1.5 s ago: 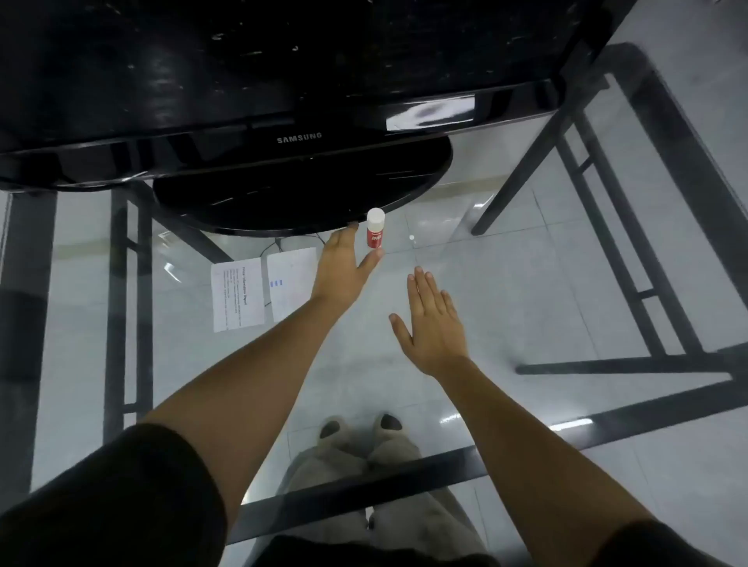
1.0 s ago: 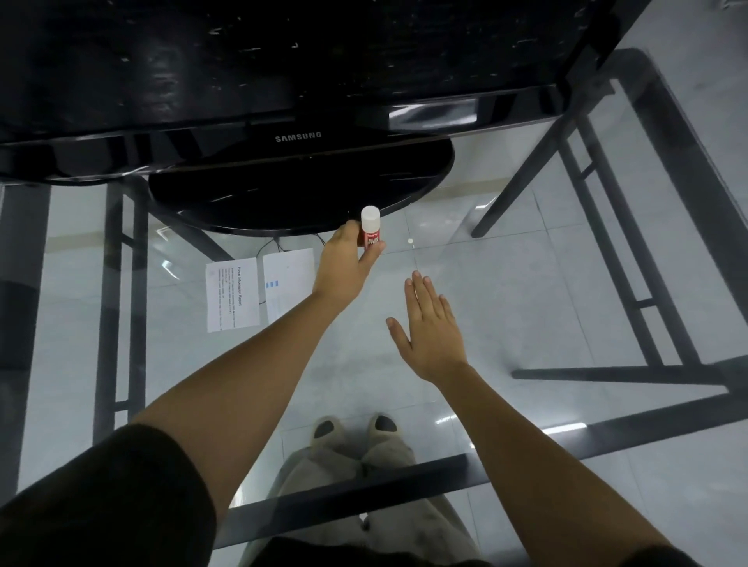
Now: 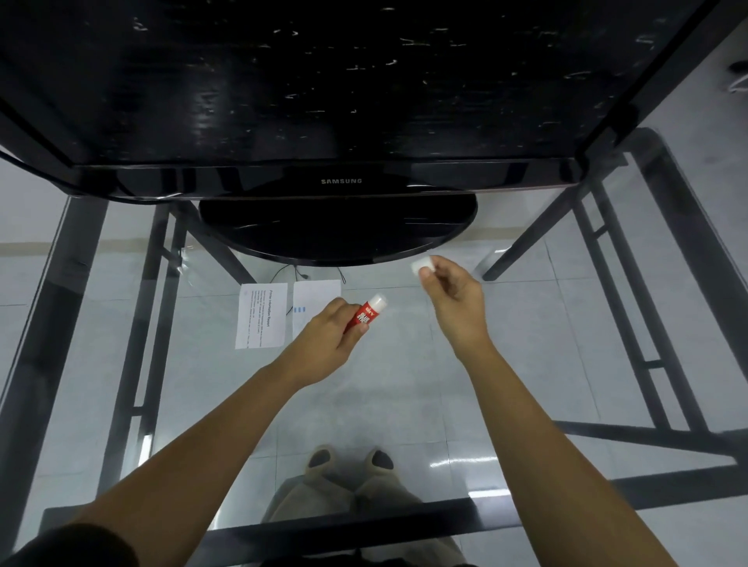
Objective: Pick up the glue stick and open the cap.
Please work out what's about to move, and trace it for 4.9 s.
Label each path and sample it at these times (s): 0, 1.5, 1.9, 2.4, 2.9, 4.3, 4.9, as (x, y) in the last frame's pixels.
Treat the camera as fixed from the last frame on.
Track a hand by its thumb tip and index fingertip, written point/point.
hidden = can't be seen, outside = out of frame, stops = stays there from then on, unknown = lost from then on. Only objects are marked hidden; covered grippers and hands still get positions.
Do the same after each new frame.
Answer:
red and white glue stick: (365, 314) (358, 265) (358, 271) (354, 273) (350, 276) (336, 273) (335, 274)
left hand: (365, 321)/(361, 309) (358, 281)/(341, 283) (350, 303)/(331, 285) (338, 310)/(321, 294) (338, 310)/(326, 305) (314, 310)/(305, 292) (309, 309)/(309, 289)
right hand: (418, 272)/(419, 264) (380, 240)/(366, 239) (379, 240)/(364, 248) (368, 249)/(354, 253) (360, 252)/(348, 266) (345, 253)/(336, 257) (343, 256)/(331, 264)

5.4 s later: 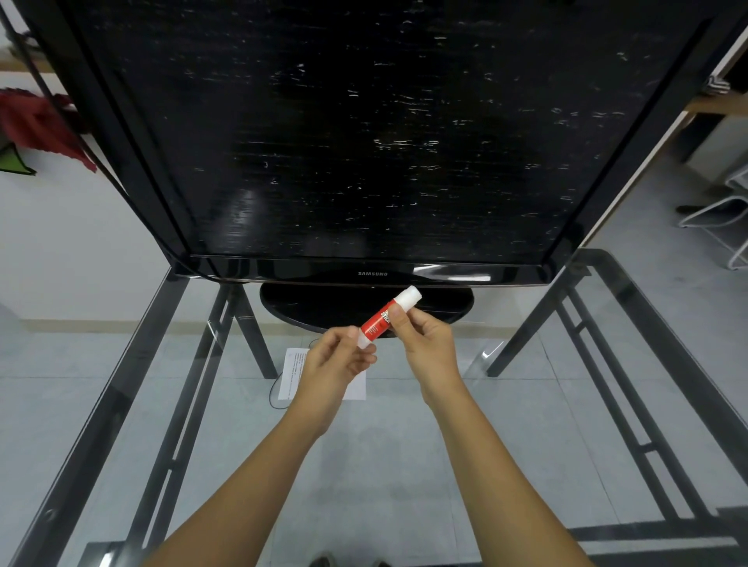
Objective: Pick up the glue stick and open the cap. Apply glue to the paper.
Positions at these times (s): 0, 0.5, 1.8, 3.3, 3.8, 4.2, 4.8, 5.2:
red and white glue stick: (387, 318) (368, 320) (311, 326) (343, 416) (358, 431) (358, 424) (365, 417) (366, 401)
paper slip with blue marks: (355, 382) (355, 382) (346, 368) (374, 418) stops
left hand: (360, 335)/(364, 330) (357, 340)/(347, 322) (299, 344)/(296, 338) (356, 426)/(350, 409) (365, 440)/(361, 424) (365, 432)/(361, 419) (372, 434)/(370, 420) (372, 421)/(371, 407)
right hand: (391, 306)/(383, 310) (373, 310)/(366, 311) (359, 383)/(363, 367) (387, 439)/(389, 412) stops

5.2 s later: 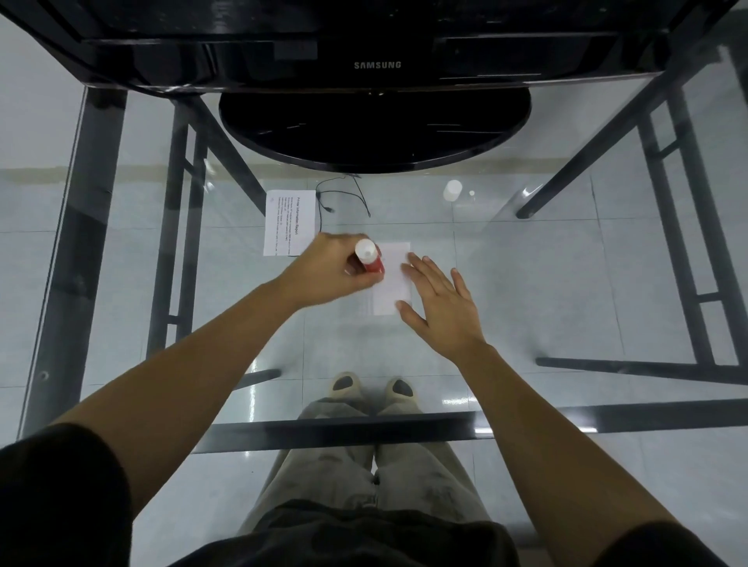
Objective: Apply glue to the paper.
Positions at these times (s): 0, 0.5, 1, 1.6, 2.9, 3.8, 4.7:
red and white glue stick: (370, 257) (376, 262) (381, 246) (386, 220) (395, 207) (386, 263) (392, 249)
left hand: (379, 281)/(377, 264) (384, 281)/(382, 265) (388, 260)/(383, 247) (397, 241)/(392, 229) (402, 219)/(397, 207) (391, 277)/(390, 263) (399, 268)/(399, 255)
right hand: (398, 298)/(407, 262) (398, 299)/(405, 265) (398, 298)/(405, 269) (397, 299)/(405, 279) (397, 299)/(405, 277) (406, 306)/(414, 255) (405, 308)/(416, 253)

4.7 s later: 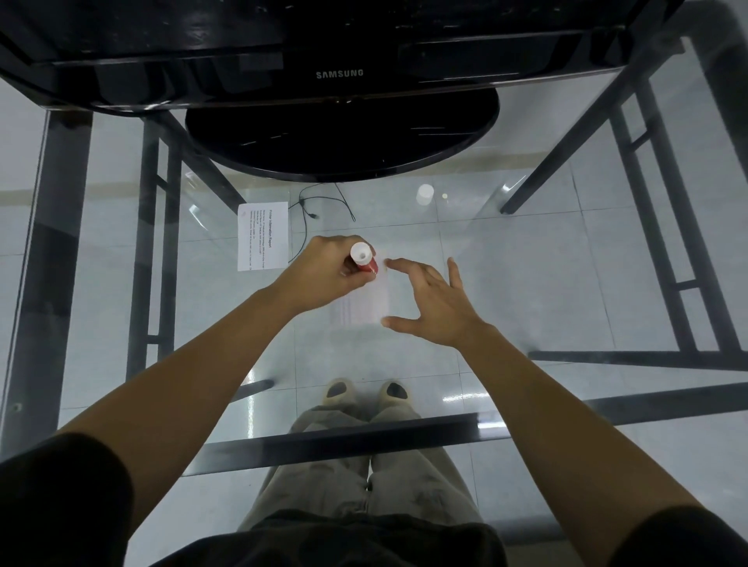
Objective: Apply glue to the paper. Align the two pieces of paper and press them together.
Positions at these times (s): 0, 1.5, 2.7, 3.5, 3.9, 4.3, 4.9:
red and white glue stick: (365, 258) (359, 297) (323, 281) (372, 200) (397, 185) stops
paper slip with black text: (263, 236) (263, 236) (263, 236) (263, 236) (263, 236) (263, 236) (273, 247)
left hand: (373, 277)/(372, 264) (366, 312)/(366, 296) (339, 289)/(333, 276) (383, 215)/(371, 196) (402, 201)/(394, 181) (393, 214)/(383, 177) (296, 308)/(283, 277)
right hand: (383, 315)/(391, 259) (382, 317)/(393, 257) (383, 317)/(382, 272) (402, 273)/(422, 235) (402, 274)/(422, 236) (404, 275)/(424, 237) (370, 304)/(398, 271)

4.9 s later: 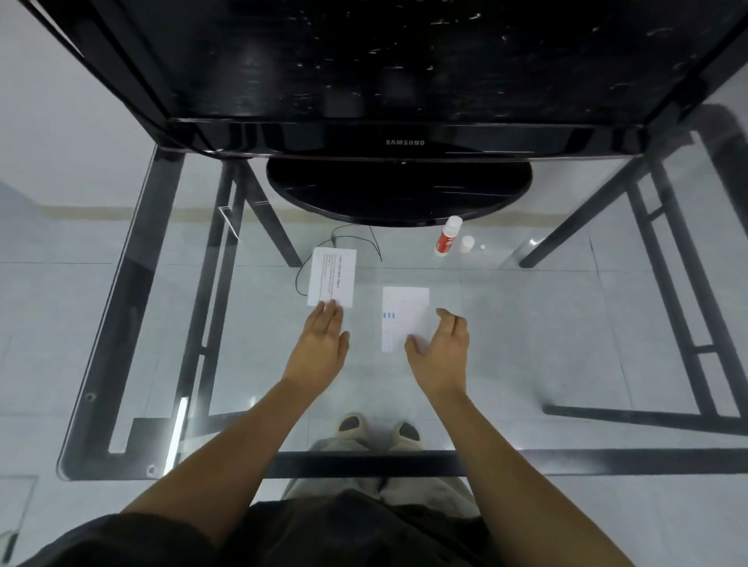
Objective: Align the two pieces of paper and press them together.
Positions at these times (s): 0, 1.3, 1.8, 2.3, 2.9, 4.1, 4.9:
paper slip with blue marks: (406, 319) (434, 310) (469, 304) (418, 290) (417, 295) (396, 309) (396, 310)
paper slip with black text: (332, 277) (371, 310) (397, 313) (395, 326) (395, 326) hidden hidden
left hand: (346, 333)/(336, 304) (361, 340)/(363, 320) (394, 331)/(392, 308) (419, 272)/(417, 283) (388, 271)/(390, 276) (370, 306)/(373, 299) (371, 307)/(371, 295)
right hand: (412, 335)/(439, 309) (437, 330)/(459, 309) (477, 317)/(475, 309) (431, 309)/(427, 287) (454, 278)/(451, 272) (419, 305)/(422, 299) (419, 306)/(422, 300)

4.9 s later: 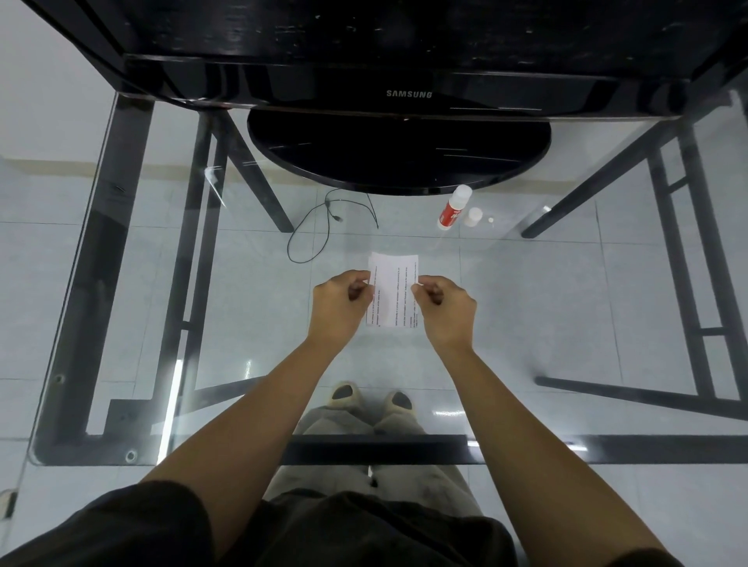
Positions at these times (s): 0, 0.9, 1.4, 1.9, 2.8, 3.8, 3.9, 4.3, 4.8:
left hand: (366, 286)/(365, 272) (367, 291)/(363, 276) (370, 294)/(364, 267) (375, 306)/(370, 268) (377, 308)/(387, 258) (363, 357)/(382, 311) (358, 358)/(379, 316) (362, 321)/(383, 288) (380, 303)/(382, 268)
right hand: (418, 285)/(422, 278) (416, 285)/(420, 277) (414, 286)/(420, 277) (411, 305)/(405, 260) (397, 307)/(406, 262) stops

